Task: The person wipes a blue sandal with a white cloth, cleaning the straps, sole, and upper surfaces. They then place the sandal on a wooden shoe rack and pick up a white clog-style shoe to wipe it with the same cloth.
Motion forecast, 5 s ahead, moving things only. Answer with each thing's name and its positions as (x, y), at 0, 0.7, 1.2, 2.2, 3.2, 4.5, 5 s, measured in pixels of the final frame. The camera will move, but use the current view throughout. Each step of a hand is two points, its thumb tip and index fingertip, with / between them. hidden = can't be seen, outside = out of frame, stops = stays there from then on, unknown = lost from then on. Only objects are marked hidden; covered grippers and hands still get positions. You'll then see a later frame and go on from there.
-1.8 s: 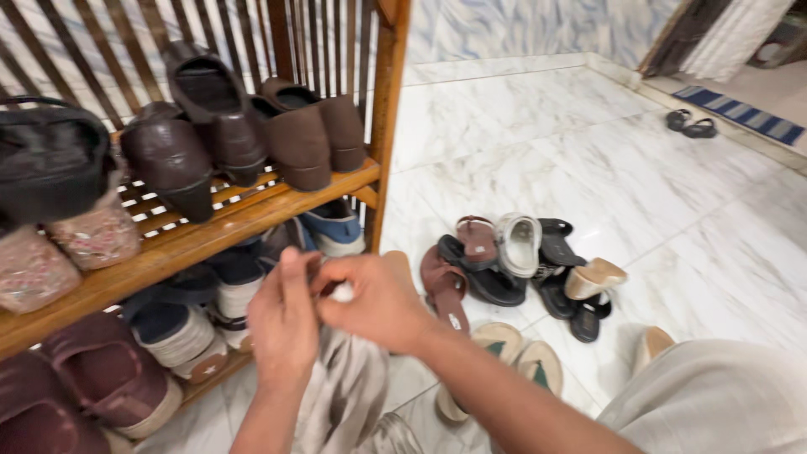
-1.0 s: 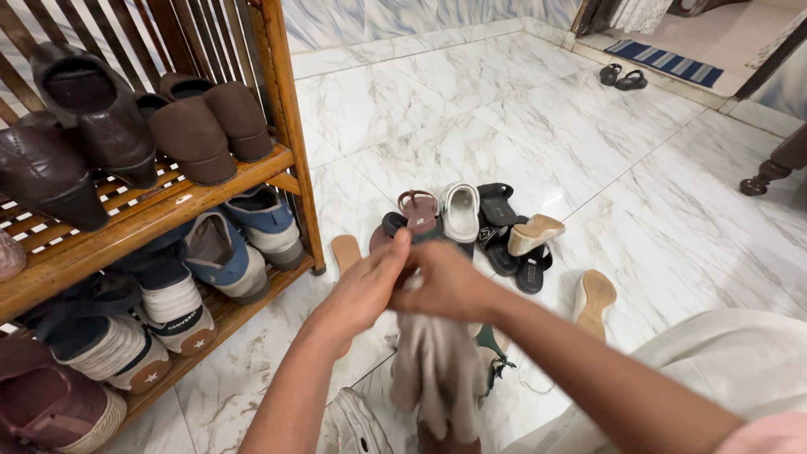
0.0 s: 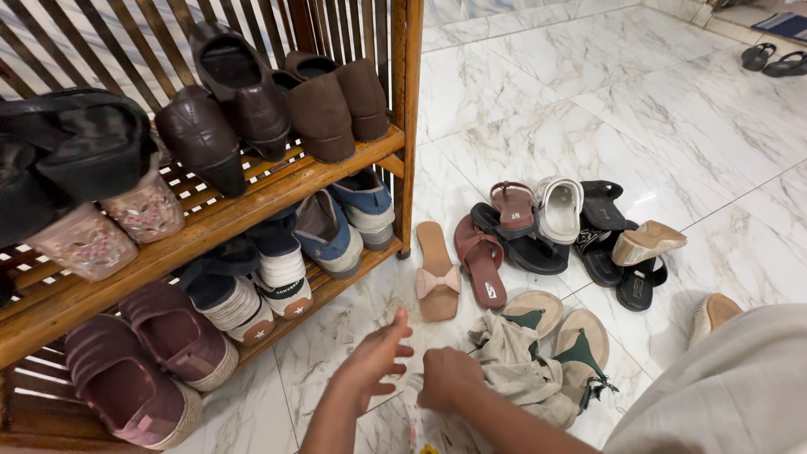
off-white cloth: (517, 368) (494, 242) (512, 228) (450, 285) (409, 284) (339, 207) (319, 331)
white clog with flower charm: (426, 435) (393, 183) (403, 109) (322, 157) (323, 183) (230, 120) (163, 93)
left hand: (401, 311)/(407, 334) (311, 143)/(321, 207) (306, 144)/(332, 150) (304, 192)/(266, 37) (293, 189)/(264, 52) (157, 119)/(176, 91) (100, 126)/(98, 94)
right hand: (424, 401)/(434, 374) (455, 124)/(451, 105) (479, 30)/(469, 8) (308, 80)/outside (322, 73)/(296, 22) (320, 131)/(309, 24) (346, 270)/(289, 184)

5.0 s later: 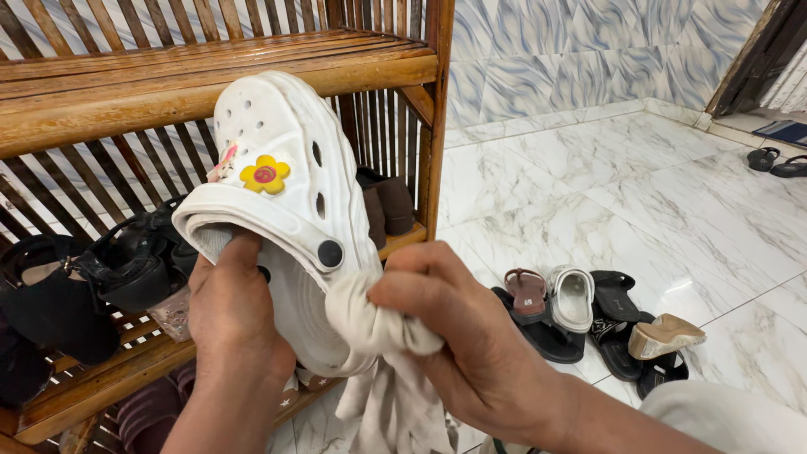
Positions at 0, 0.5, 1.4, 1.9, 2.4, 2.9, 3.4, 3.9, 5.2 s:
off-white cloth: (388, 366) (425, 348) (427, 393) (417, 393) (423, 303) (443, 390) (463, 305) (477, 340) (436, 386)
white clog with flower charm: (284, 214) (346, 220) (335, 256) (308, 242) (364, 265) (367, 278) (378, 260) (398, 288) (290, 262)
left hand: (251, 236)/(244, 213) (365, 233)/(266, 186) (292, 205)/(324, 204) (272, 192)/(280, 195) (414, 318)/(326, 210) (408, 323)/(339, 215) (407, 320)/(324, 210) (382, 274)/(336, 219) (271, 219)/(226, 192)
right hand: (400, 333)/(381, 289) (396, 264)/(422, 214) (399, 279)/(390, 238) (419, 334)/(384, 307) (424, 265)/(416, 230) (385, 258)/(380, 239) (464, 184)/(470, 172) (425, 230)/(429, 207) (422, 325)/(398, 308)

